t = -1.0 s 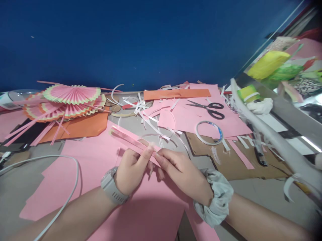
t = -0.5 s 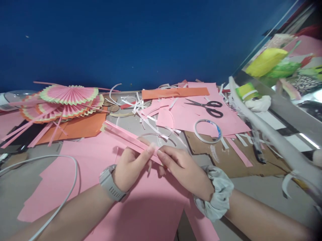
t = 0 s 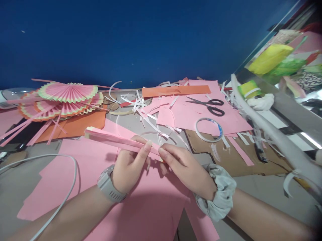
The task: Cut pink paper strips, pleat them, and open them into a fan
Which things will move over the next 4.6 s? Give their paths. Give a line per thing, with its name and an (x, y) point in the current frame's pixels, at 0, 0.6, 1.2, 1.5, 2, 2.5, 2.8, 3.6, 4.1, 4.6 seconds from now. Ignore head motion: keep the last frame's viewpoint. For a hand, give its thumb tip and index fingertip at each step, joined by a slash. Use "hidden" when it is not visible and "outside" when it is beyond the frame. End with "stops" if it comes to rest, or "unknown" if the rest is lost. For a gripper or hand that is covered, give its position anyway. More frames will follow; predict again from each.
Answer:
left hand: (150, 143)/(151, 151) (148, 141)/(150, 149) (156, 152)/(153, 170) (156, 151)/(153, 168) (159, 152)/(151, 182) (153, 146)/(150, 174) (145, 138)/(147, 159) (125, 121)/(133, 131) (121, 116)/(123, 121) (121, 120)/(124, 115)
right hand: (160, 148)/(164, 166) (160, 150)/(166, 169) (159, 154)/(166, 167) (162, 153)/(170, 169) (163, 153)/(167, 170) (158, 154)/(167, 168) (161, 153)/(171, 168) (169, 148)/(178, 164) (167, 147)/(177, 161) (167, 144)/(176, 158)

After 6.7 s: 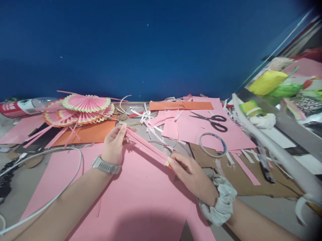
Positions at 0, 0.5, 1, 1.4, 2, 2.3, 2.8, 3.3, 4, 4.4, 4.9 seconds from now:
left hand: (127, 126)/(130, 129) (120, 122)/(128, 126) (146, 138)/(154, 141) (132, 130)/(139, 128) (129, 128)/(136, 127) (127, 128)/(135, 127) (120, 124)/(135, 124) (147, 139)/(152, 149) (160, 155)/(153, 178) (163, 168)/(165, 179) (161, 170)/(161, 178)
right hand: (170, 157)/(179, 170) (169, 160)/(176, 172) (169, 159)/(172, 170) (171, 156)/(177, 168) (171, 156)/(178, 169) (170, 157)/(176, 169) (171, 156)/(169, 163) (181, 152)/(181, 145) (163, 169)/(171, 179) (166, 166)/(175, 175) (167, 169)/(176, 177)

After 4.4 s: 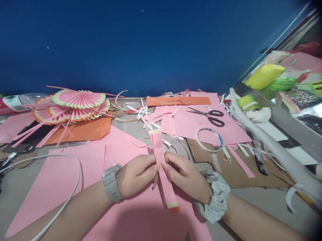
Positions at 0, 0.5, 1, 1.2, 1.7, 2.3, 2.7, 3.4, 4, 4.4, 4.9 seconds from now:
left hand: (160, 164)/(162, 175) (159, 166)/(158, 174) (161, 162)/(169, 173) (164, 165)/(173, 174) (164, 168)/(169, 186) (166, 165)/(168, 187) (167, 178)/(165, 181) (169, 178)/(157, 200) (172, 171)/(173, 183) (172, 163)/(171, 179) (171, 162)/(170, 179)
right hand: (164, 162)/(172, 171) (164, 165)/(174, 173) (164, 161)/(169, 175) (161, 165)/(163, 176) (159, 172)/(154, 181) (156, 175)/(158, 172) (161, 167)/(163, 162) (158, 161)/(161, 159) (170, 152)/(167, 153) (167, 153)/(166, 159) (170, 151)/(169, 157)

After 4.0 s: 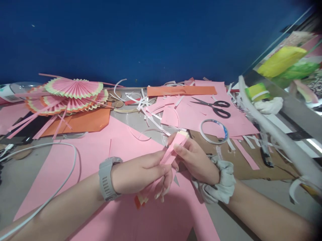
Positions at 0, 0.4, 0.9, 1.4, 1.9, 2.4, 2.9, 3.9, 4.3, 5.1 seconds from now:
left hand: (174, 163)/(175, 175) (174, 155)/(172, 171) (173, 154)/(171, 170) (175, 157)/(179, 173) (174, 157)/(178, 175) (172, 154)/(174, 168) (171, 152)/(171, 170) (169, 153)/(172, 172) (176, 159)/(175, 169) (175, 160)/(176, 169)
right hand: (172, 143)/(169, 144) (169, 145)/(168, 151) (172, 142)/(171, 148) (166, 147)/(170, 154) (171, 139)/(170, 149) (170, 143)/(166, 142) (169, 143)/(171, 153) (167, 146)/(170, 157) (167, 145)/(173, 157) (172, 142)/(175, 153)

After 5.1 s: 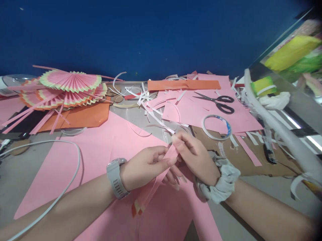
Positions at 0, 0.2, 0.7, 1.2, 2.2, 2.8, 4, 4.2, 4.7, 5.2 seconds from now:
left hand: (177, 156)/(178, 165) (176, 154)/(179, 165) (173, 151)/(177, 166) (175, 154)/(184, 168) (177, 157)/(176, 180) (174, 153)/(173, 178) (175, 151)/(176, 168) (175, 152)/(178, 171) (177, 154)/(181, 170) (183, 165)/(190, 176)
right hand: (174, 137)/(177, 148) (178, 133)/(180, 145) (174, 134)/(178, 149) (171, 140)/(178, 158) (168, 141)/(173, 155) (165, 147)/(173, 159) (171, 138)/(173, 156) (174, 134)/(174, 153) (169, 143)/(177, 157) (169, 144)/(177, 155)

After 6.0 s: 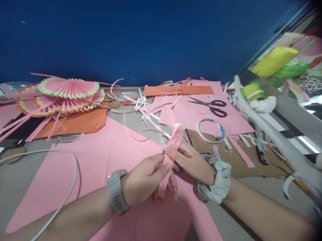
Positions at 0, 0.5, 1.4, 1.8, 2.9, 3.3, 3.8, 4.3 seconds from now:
left hand: (175, 161)/(179, 174) (173, 160)/(178, 177) (170, 156)/(171, 174) (169, 155)/(170, 174) (170, 158)/(175, 173) (173, 159)/(174, 174) (170, 159)/(174, 174) (174, 160)/(172, 167)
right hand: (163, 152)/(173, 164) (164, 148)/(173, 162) (170, 143)/(174, 160) (169, 142)/(171, 158) (165, 152)/(169, 166) (170, 143)/(175, 159) (165, 149)/(172, 162) (175, 146)/(177, 158)

